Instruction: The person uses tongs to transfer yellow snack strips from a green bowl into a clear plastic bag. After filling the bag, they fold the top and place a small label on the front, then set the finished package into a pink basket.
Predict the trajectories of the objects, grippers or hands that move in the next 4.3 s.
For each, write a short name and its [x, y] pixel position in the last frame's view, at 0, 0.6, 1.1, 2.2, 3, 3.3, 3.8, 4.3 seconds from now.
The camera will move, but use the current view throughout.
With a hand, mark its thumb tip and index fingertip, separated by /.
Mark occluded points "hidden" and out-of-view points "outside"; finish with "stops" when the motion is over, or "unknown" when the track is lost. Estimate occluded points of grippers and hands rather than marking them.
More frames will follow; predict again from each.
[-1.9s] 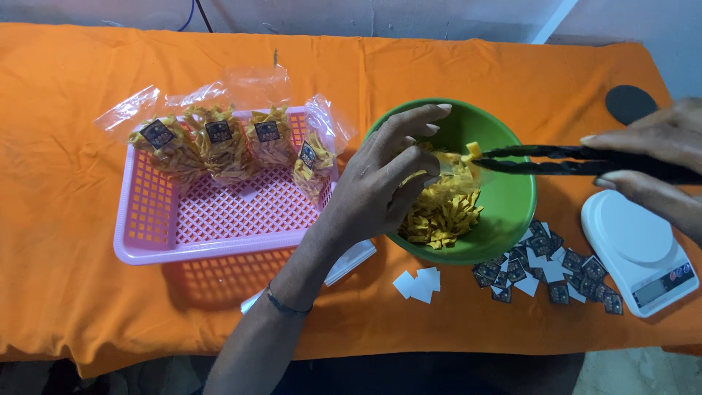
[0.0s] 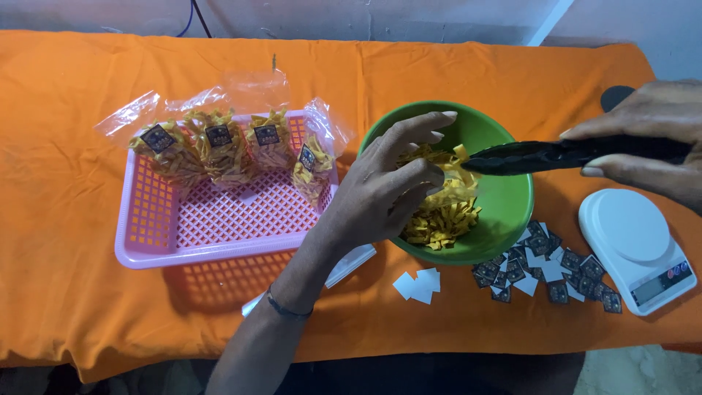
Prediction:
black tongs: [576, 155] [575, 159] [570, 165] [495, 204] [550, 197] stops
unlabeled clear bag of yellow snack strips: [448, 184] [449, 184] [447, 186] [420, 184] [422, 165] [432, 167] [442, 168] [439, 172]
left hand: [426, 172]/[435, 184] [431, 172]/[435, 182] [431, 173]/[435, 180] [400, 147]/[408, 147] [411, 144]/[406, 121] [435, 190]/[425, 102] [439, 192]/[437, 114] [442, 196]/[441, 119]
right hand: [586, 170]/[563, 129] [590, 175]/[570, 131] [582, 176]/[562, 135] [448, 218]/[457, 176] [468, 118]/[451, 117] [479, 133]/[467, 133] [461, 168]/[480, 126] [473, 164]/[460, 134]

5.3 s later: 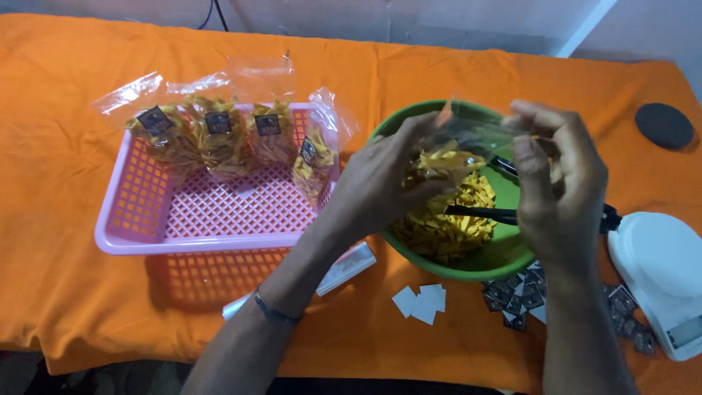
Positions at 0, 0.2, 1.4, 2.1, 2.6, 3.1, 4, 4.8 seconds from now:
black tongs: [510, 215] [488, 217] [510, 151] [559, 158] [592, 153] [629, 147] [612, 146] [509, 219]
unlabeled clear bag of yellow snack strips: [450, 159] [445, 147] [401, 121] [405, 122] [454, 157] [461, 167] [458, 165] [450, 174]
left hand: [452, 189]/[439, 120] [449, 172]/[425, 106] [415, 142]/[360, 80] [418, 140]/[365, 75] [451, 182]/[432, 108] [461, 197]/[452, 120] [457, 194]/[453, 118] [438, 190]/[449, 134]
right hand: [518, 139]/[514, 117] [474, 223]/[487, 159] [455, 180]/[431, 175] [508, 176]/[479, 168] unknown

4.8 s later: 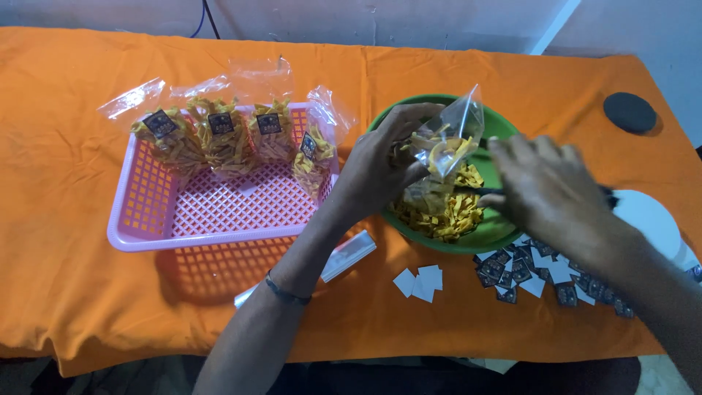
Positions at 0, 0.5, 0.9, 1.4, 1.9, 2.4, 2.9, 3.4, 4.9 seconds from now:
black tongs: [494, 192] [478, 182] [478, 182] [478, 182] [478, 182] [478, 182] [478, 182] [478, 182] [532, 114]
unlabeled clear bag of yellow snack strips: [439, 151] [431, 151] [435, 145] [426, 155] [430, 154] [426, 162] [425, 157] [424, 152] [424, 162]
left hand: [429, 168]/[436, 114] [430, 160]/[435, 114] [436, 144]/[427, 118] [413, 128]/[417, 122] [425, 132]/[427, 126] [425, 132]/[431, 131] [419, 129]/[415, 130] [412, 117]/[387, 144] [411, 128]/[426, 122]
right hand: [482, 205]/[490, 143] [471, 105]/[473, 109] [494, 90]/[490, 101] [462, 128]/[461, 121] [468, 123]/[459, 145] [449, 136]/[453, 132] [475, 122]/[478, 131] [476, 124]/[485, 115] [519, 151]/[534, 93]

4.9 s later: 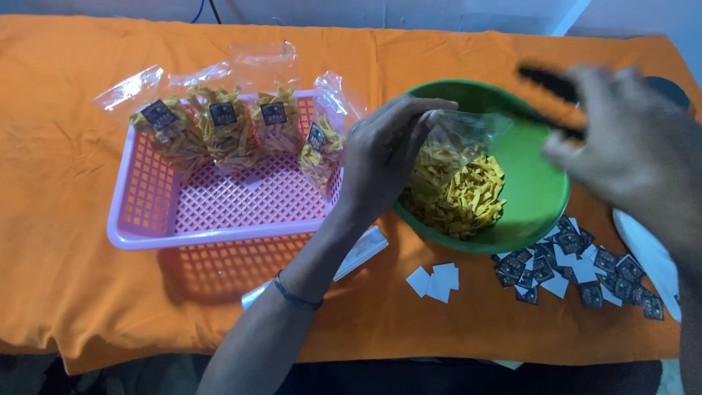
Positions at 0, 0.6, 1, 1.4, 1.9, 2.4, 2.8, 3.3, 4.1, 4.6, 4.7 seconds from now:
black tongs: [570, 99] [534, 90] [553, 86] [544, 111] [600, 134] [614, 141] [588, 162] [627, 165] [600, 162] [624, 103] [605, 111]
unlabeled clear bag of yellow snack strips: [448, 154] [447, 159] [458, 162] [455, 172] [449, 152] [451, 155] stops
left hand: [435, 115]/[451, 108] [442, 122]/[464, 113] [482, 162]/[469, 151] [474, 154]/[475, 157] [468, 140]/[465, 143] [473, 149]/[475, 150] [474, 146]/[476, 153] [475, 149]/[477, 151] [472, 149]/[472, 153] [479, 160]/[476, 156] [479, 160]/[475, 156]
right hand: [550, 140]/[569, 75] [498, 123]/[501, 103] [508, 107]/[512, 88] [508, 143]/[542, 74] [530, 168]/[497, 138] [521, 168]/[506, 158] [501, 174]/[487, 152] [506, 189]/[502, 149] [531, 185]/[518, 150] [621, 129]/[610, 75] [604, 133]/[584, 83]

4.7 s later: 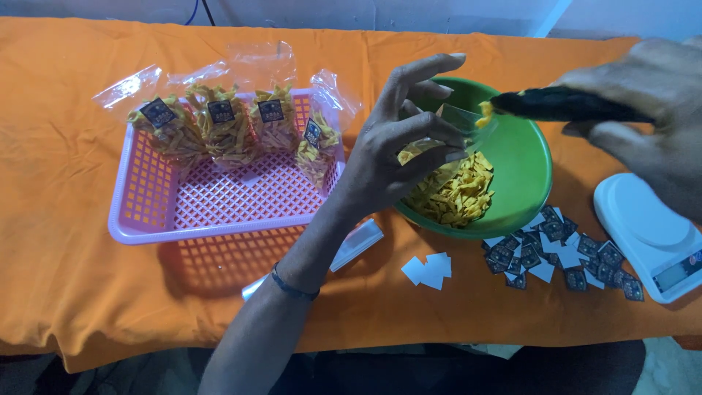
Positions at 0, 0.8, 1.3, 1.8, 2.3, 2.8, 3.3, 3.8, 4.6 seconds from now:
black tongs: [576, 105] [606, 133] [569, 120] [571, 114] [531, 106] [554, 127] [562, 146] [546, 143] [547, 102]
right hand: [577, 127]/[558, 81] [539, 179]/[503, 143] [514, 175]/[488, 158] [576, 124]/[543, 98] [533, 114]/[508, 82] [538, 155]/[515, 105] [496, 170]/[470, 156] [542, 160]/[522, 125] [539, 121]/[520, 77]

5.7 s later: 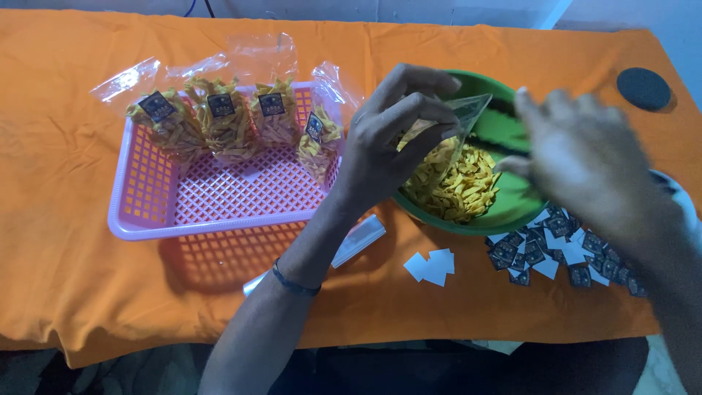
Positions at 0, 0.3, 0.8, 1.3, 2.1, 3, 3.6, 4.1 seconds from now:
black tongs: [524, 134] [543, 164] stops
unlabeled clear bag of yellow snack strips: [439, 145] [434, 143] [443, 127] [459, 112] [458, 111] [487, 170] [490, 175] [495, 184]
left hand: [453, 120]/[450, 126] [439, 104]/[436, 106] [453, 119]/[429, 56] [452, 149]/[442, 71] [452, 143]/[445, 52] [464, 192]/[500, 95] [486, 140]/[465, 168] [498, 142]/[484, 152]
right hand: [499, 169]/[521, 96] [457, 170]/[471, 93] [437, 155]/[433, 114] [475, 121]/[474, 92] [507, 122]/[506, 97] [618, 217]/[620, 185] [596, 277]/[588, 256] [608, 187]/[620, 150]

